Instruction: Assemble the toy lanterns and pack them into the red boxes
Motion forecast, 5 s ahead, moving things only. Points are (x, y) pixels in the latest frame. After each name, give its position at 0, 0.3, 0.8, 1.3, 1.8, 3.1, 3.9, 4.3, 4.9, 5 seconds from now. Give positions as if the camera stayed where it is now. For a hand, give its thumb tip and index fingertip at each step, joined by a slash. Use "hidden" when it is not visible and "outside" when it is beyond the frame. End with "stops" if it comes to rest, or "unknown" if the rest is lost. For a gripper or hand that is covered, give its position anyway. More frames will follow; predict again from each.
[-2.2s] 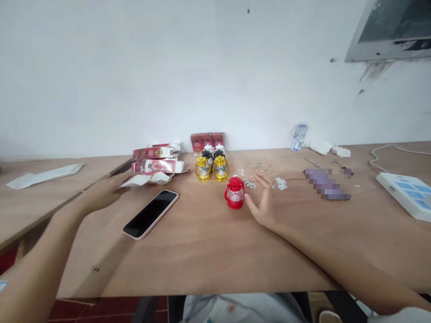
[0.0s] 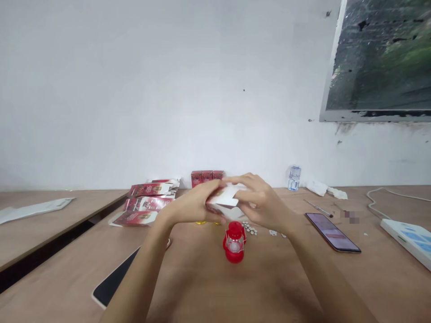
red printed cardboard box: (225, 199) (223, 186) (227, 184) (225, 181) (215, 190) (219, 191) (226, 192) (224, 176) (218, 189) (218, 188)
left hand: (226, 219)/(231, 190) (227, 199)/(230, 170) (232, 199)/(237, 179) (235, 190)/(234, 164) (231, 195)/(230, 181) (239, 199)/(239, 182) (243, 203)/(237, 178) (237, 187)/(226, 161) (222, 192)/(217, 163) (223, 187)/(213, 161)
right hand: (238, 198)/(229, 206) (242, 193)/(231, 180) (245, 190)/(241, 169) (248, 183)/(245, 169) (238, 191)/(238, 182) (237, 191)/(237, 177) (235, 192)/(237, 175) (230, 189)/(233, 170) (232, 188)/(224, 170) (234, 186)/(229, 167)

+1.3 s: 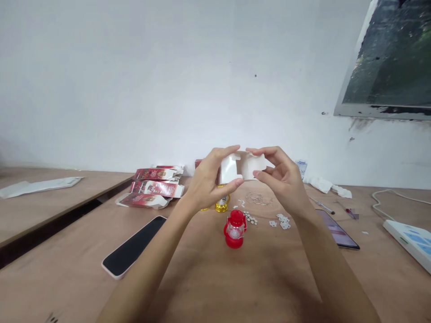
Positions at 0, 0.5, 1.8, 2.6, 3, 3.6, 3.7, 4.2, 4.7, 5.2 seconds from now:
red toy lantern: (235, 230) (235, 230) (235, 230) (235, 230) (235, 230) (235, 230) (235, 230) (234, 215) (233, 198) (261, 163)
red printed cardboard box: (232, 168) (222, 177) (225, 178) (232, 180) (231, 163) (224, 176) (223, 176) (211, 166) (211, 182) (226, 199)
left hand: (241, 179)/(242, 152) (236, 184)/(237, 169) (244, 188)/(245, 171) (248, 193)/(244, 167) (243, 176)/(233, 149) (226, 180)/(223, 151) (228, 176)/(220, 149) (216, 170)/(211, 150) (215, 188)/(219, 169) (233, 197)/(235, 174)
right hand: (255, 173)/(253, 157) (245, 179)/(245, 170) (243, 180)/(244, 166) (241, 180)/(244, 164) (235, 178)/(239, 159) (237, 178)/(230, 159) (239, 175)/(235, 156) unknown

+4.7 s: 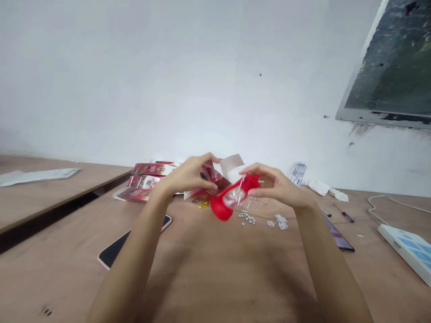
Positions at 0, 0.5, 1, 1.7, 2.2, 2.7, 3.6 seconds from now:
red toy lantern: (234, 196) (264, 162) (258, 163) (253, 162) (253, 161) (256, 160) (247, 167)
red printed cardboard box: (212, 179) (228, 196) (232, 191) (238, 179) stops
left hand: (216, 186)/(221, 166) (234, 195)/(237, 172) (240, 189)/(237, 167) (244, 183)/(248, 162) (244, 184)/(249, 168) (246, 186)/(249, 168) (243, 182)/(241, 145)
right hand: (247, 193)/(240, 177) (278, 152)/(279, 134) (259, 158)/(265, 144) (252, 159)/(257, 147) (256, 158)/(257, 148) (262, 156)/(261, 144) (265, 162)/(253, 155)

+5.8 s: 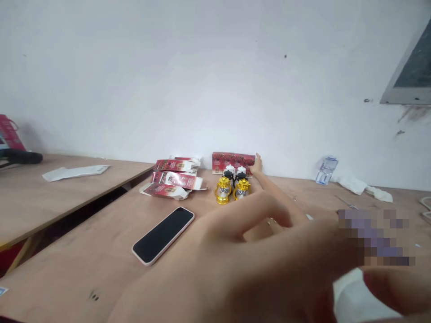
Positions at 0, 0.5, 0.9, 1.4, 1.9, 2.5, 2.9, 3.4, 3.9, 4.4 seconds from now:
gold toy lantern: (242, 189) (242, 189) (242, 189) (256, 205) (252, 223) (263, 232) (266, 231) (268, 233) (263, 229) (265, 232)

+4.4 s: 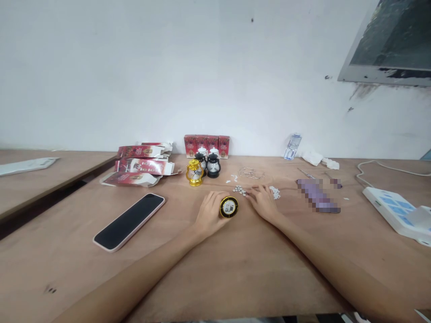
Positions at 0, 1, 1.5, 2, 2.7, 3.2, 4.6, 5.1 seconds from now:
right hand: (248, 195)/(247, 193) (246, 200)/(243, 201) (235, 213)/(231, 214) (251, 195)/(247, 195) (244, 206)/(243, 206) (236, 212)/(234, 214) (260, 199)/(251, 197) (249, 195)/(250, 196)

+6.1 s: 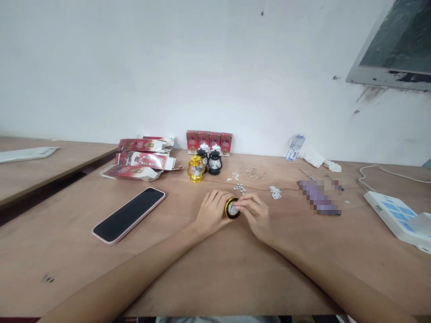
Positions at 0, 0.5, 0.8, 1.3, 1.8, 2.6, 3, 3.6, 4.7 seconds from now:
right hand: (238, 206)/(232, 206) (238, 205)/(235, 206) (237, 207)/(234, 209) (234, 208)/(240, 207) (235, 211)/(239, 203) (243, 193)/(242, 190) (228, 179)/(229, 178) (239, 183)/(238, 184) (240, 210)/(236, 212)

